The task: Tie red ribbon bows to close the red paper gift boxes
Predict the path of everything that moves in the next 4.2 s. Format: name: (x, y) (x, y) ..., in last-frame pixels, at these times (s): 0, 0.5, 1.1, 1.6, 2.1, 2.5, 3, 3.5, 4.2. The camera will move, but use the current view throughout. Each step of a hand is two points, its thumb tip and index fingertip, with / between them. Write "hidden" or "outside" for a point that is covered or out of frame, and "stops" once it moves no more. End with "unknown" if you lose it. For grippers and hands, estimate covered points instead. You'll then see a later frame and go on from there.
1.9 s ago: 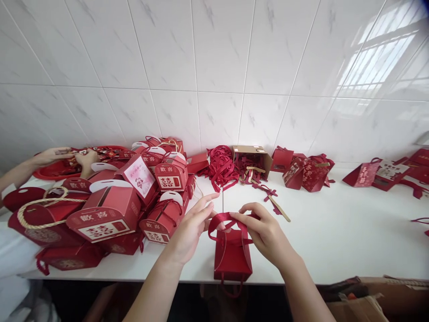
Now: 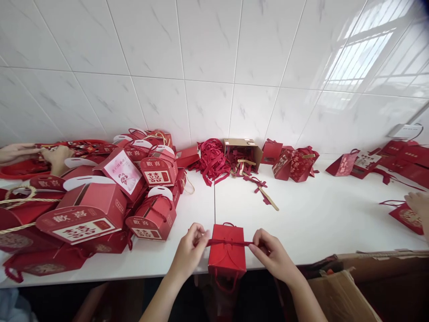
red gift box with round gold emblem: (227, 250) (229, 256) (224, 249) (221, 252) (217, 249) (215, 247) (233, 250) (344, 170) (344, 170)
left hand: (208, 232)/(203, 238) (222, 245)/(228, 248) (221, 248)/(237, 237) (225, 247)/(235, 255) (206, 239)/(208, 247) (205, 230)/(202, 237) (205, 246)/(206, 232) (213, 252)/(217, 247) (218, 192)/(211, 183)
right hand: (253, 244)/(259, 250) (240, 240)/(241, 256) (231, 248)/(229, 254) (237, 255)/(236, 256) (244, 241)/(248, 248) (248, 249)/(250, 255) (243, 264)/(252, 218) (251, 224)/(260, 215) unknown

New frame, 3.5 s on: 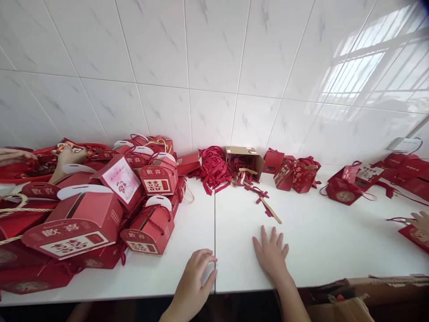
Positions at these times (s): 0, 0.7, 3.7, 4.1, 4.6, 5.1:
red gift box with printed characters: (149, 229) (149, 229) (184, 250) (214, 265) (219, 264) (219, 266)
red satin ribbon: hidden hidden hidden (293, 271) (272, 270) (265, 274)
left hand: (214, 270)/(218, 264) (219, 202)/(212, 192) (175, 245)/(177, 244) (197, 282)/(197, 295) (218, 270)/(223, 276) (222, 255)/(226, 259)

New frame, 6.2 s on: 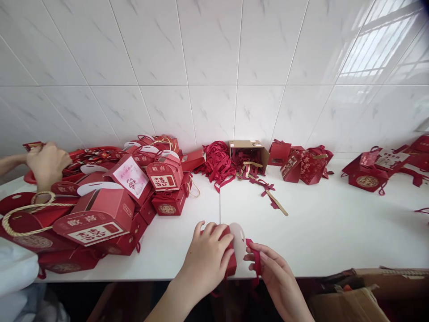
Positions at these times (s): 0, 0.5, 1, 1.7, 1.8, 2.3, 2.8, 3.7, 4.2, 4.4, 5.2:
red gift box with printed characters: (220, 252) (216, 255) (216, 257) (216, 257) (215, 257) (216, 259) (211, 261) (213, 255) (211, 247) stops
red satin ribbon: (256, 259) (255, 263) (251, 267) (250, 267) (250, 267) (245, 262) (229, 246) (245, 245) (211, 230) (207, 234) (198, 239)
left hand: (229, 246)/(238, 238) (222, 256)/(231, 247) (222, 251)/(229, 251) (222, 250)/(231, 252) (222, 250)/(231, 252) (232, 249)/(234, 248) (212, 228)/(213, 236) (204, 237)/(195, 228) (195, 233)/(195, 223) (193, 236)/(193, 221) (194, 243)/(193, 224)
right hand: (261, 252)/(251, 245) (259, 254)/(251, 253) (258, 254)/(247, 256) (259, 253)/(248, 257) (259, 253)/(248, 257) (250, 250)/(240, 255) (243, 242)/(236, 234) (265, 231)/(260, 238) (213, 227)/(212, 243) (206, 231)/(208, 247) (200, 238)/(202, 253)

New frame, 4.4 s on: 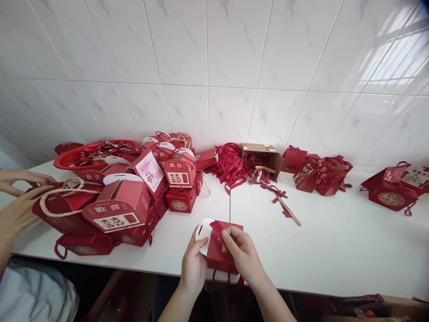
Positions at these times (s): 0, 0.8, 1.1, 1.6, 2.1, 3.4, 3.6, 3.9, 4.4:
red satin ribbon: (223, 233) (213, 238) (214, 240) (215, 240) (215, 241) (223, 235) (224, 235) (228, 231) (230, 228)
left hand: (208, 234)/(206, 220) (208, 241)/(206, 222) (210, 244)/(206, 221) (211, 245)/(207, 222) (211, 246)/(204, 222) (193, 239)/(190, 245) (179, 241)/(178, 241) (210, 228)/(210, 232) (215, 231)/(210, 241)
right hand: (223, 231)/(223, 247) (216, 237)/(216, 252) (217, 241)/(223, 254) (218, 238)/(223, 254) (220, 239)/(227, 256) (244, 234)/(242, 220) (258, 238)/(256, 228) (246, 241)/(246, 254) (243, 236)/(250, 253)

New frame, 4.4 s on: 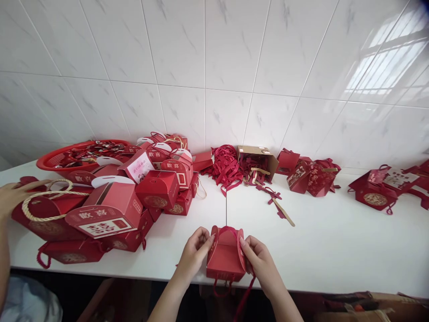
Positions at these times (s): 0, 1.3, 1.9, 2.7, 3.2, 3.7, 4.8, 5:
red gift box with printed characters: (226, 255) (225, 254) (225, 254) (225, 255) (227, 266) (231, 258) stops
red satin ribbon: (227, 230) (227, 237) (227, 238) (227, 239) (231, 242) (232, 245) (231, 220) (233, 215)
left hand: (213, 233)/(208, 244) (194, 252)/(199, 246) (192, 239)/(196, 230) (175, 225)/(180, 218) (207, 200)/(208, 193) (220, 195)/(222, 194) (227, 209)/(225, 203) (230, 210)/(230, 192)
right hand: (241, 238)/(247, 255) (246, 262)/(249, 287) (264, 245)/(264, 245) (273, 239)/(273, 240) (268, 208)/(267, 203) (264, 200)/(260, 198) (251, 219)/(231, 218) (251, 220)/(234, 213)

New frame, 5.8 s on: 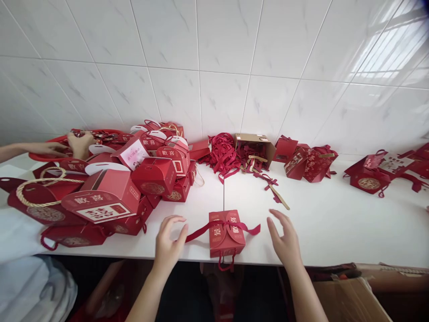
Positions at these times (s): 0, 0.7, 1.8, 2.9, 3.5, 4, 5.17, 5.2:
red gift box with printed characters: (226, 233) (227, 234) (238, 244) (241, 242) (238, 236) (240, 251) (228, 238) (227, 237)
red satin ribbon: (225, 224) (226, 226) (233, 226) (233, 226) (232, 227) (229, 238) (223, 225) (223, 225)
left hand: (187, 226)/(185, 223) (217, 227)/(206, 221) (222, 233)/(237, 221) (224, 225)/(228, 228) (223, 220)/(223, 228) (221, 229)/(217, 237) (198, 213)/(202, 215) (198, 213)/(202, 216)
right hand: (268, 221)/(268, 211) (245, 220)/(256, 224) (233, 229)/(231, 235) (244, 233)/(245, 236) (246, 231)/(245, 237) (246, 236)/(249, 246) (236, 261)/(246, 213) (236, 260)/(246, 213)

